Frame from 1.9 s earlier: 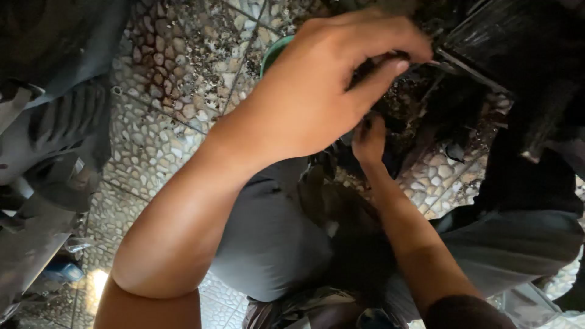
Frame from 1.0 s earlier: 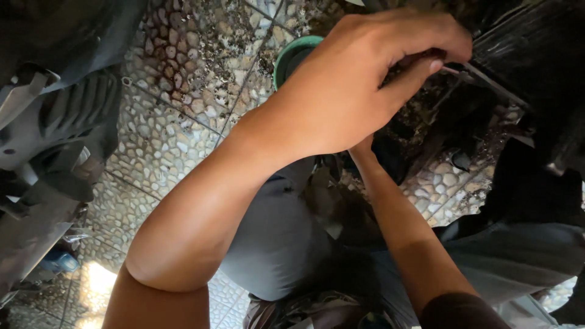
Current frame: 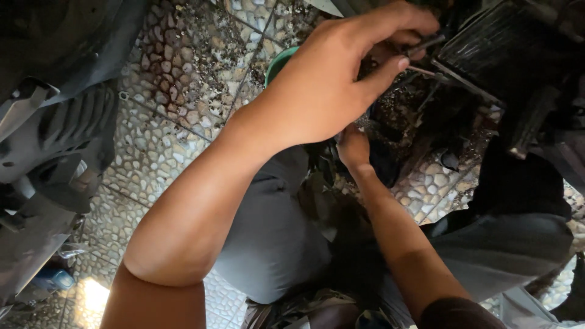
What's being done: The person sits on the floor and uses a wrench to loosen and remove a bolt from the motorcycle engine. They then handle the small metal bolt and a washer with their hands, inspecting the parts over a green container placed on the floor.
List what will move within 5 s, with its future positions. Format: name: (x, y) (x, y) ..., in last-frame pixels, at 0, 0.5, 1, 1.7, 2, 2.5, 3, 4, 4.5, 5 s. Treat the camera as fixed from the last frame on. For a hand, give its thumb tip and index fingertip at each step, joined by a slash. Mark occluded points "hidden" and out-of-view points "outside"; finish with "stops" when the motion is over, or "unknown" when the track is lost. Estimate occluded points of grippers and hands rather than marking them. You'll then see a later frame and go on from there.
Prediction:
small metal bolt: (423, 46) (415, 44) (404, 40) (390, 29) (419, 17) (461, 13) outside hidden hidden hidden
dirty cleaning brush with dark handle: (340, 135) (342, 127) (338, 120) (364, 123) (426, 130) outside outside hidden hidden hidden
left hand: (400, 61)/(423, 28) (398, 61)/(422, 26) (381, 59)/(404, 26) (377, 35)/(393, 19) (414, 20)/(418, 9) (450, 29)/(455, 8) outside outside outside outside
right hand: (342, 130)/(344, 126) (340, 131)/(344, 130) (344, 126)/(342, 130) (363, 135)/(357, 125) (416, 165)/(417, 157) outside outside outside unknown

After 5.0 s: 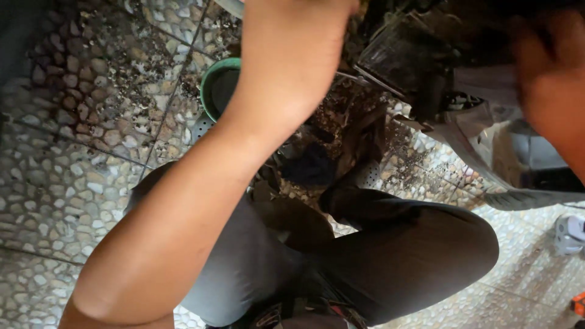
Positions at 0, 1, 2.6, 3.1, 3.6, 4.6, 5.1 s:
dirty cleaning brush with dark handle: hidden hidden hidden (343, 138) (381, 99) hidden hidden
left hand: outside/(340, 7) outside unknown
right hand: (534, 71)/(522, 39) (502, 71)/(504, 55) (439, 68)/(446, 43) (354, 146)/(356, 141) (383, 116)/(387, 110) (383, 124)/(382, 123) (387, 126)/(385, 126)

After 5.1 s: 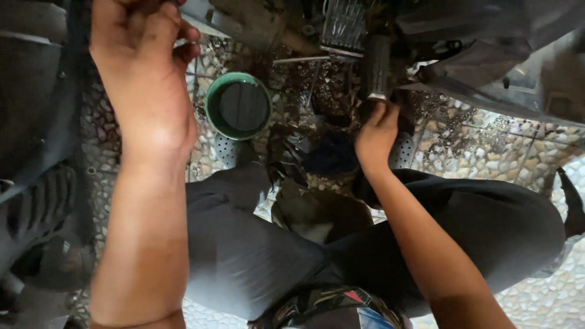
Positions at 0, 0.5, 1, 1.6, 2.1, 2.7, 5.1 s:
dirty cleaning brush with dark handle: hidden hidden hidden (331, 88) (331, 68) (338, 71) (354, 73)
left hand: (171, 9)/outside (169, 11)/outside (162, 12)/(157, 13) (162, 9)/(156, 6) (154, 15)/(165, 27) (166, 17)/(172, 27) (155, 18)/(170, 29)
right hand: (380, 104)/(380, 103) (374, 104)/(373, 103) (383, 97)/(389, 91) (336, 107)/(340, 102) (342, 85)/(345, 77) (342, 89)/(348, 84) (356, 88)/(362, 93)

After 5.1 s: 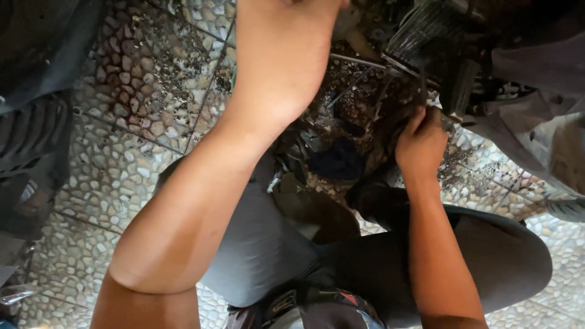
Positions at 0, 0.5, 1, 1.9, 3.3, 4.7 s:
right hand: (420, 107)/(421, 113) (430, 91)/(429, 97) (431, 92)/(433, 85) (435, 109)/(446, 101) (421, 125)/(425, 115) (446, 114)/(438, 109)

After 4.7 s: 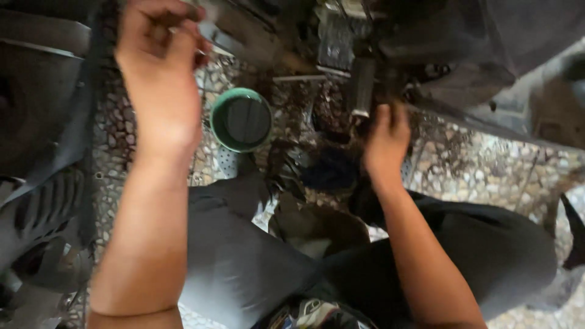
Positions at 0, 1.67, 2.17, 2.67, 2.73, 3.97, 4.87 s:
small metal bolt: hidden hidden hidden hidden hidden (168, 12) (185, 12)
dirty cleaning brush with dark handle: hidden (341, 92) (344, 115) hidden hidden hidden hidden
right hand: (382, 107)/(378, 103) (351, 121)/(353, 106) (369, 124)/(373, 115) outside outside outside outside

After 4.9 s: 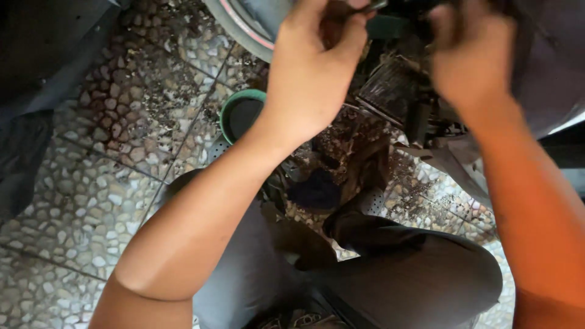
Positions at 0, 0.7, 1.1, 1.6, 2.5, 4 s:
small metal bolt: (371, 7) (380, 27) (385, 19) (375, 21) stops
dirty cleaning brush with dark handle: hidden hidden hidden (566, 127) (536, 129) hidden
left hand: (360, 21)/(362, 9) (375, 33)/(376, 22) (375, 28)/(374, 20) (371, 29)/(374, 16) (370, 34)/(375, 20) (373, 30)/(375, 13)
right hand: (449, 18)/(451, 17) (521, 64)/(518, 64) (502, 75)/(501, 67) outside (577, 139)/(558, 133) (407, 113)/(414, 90)

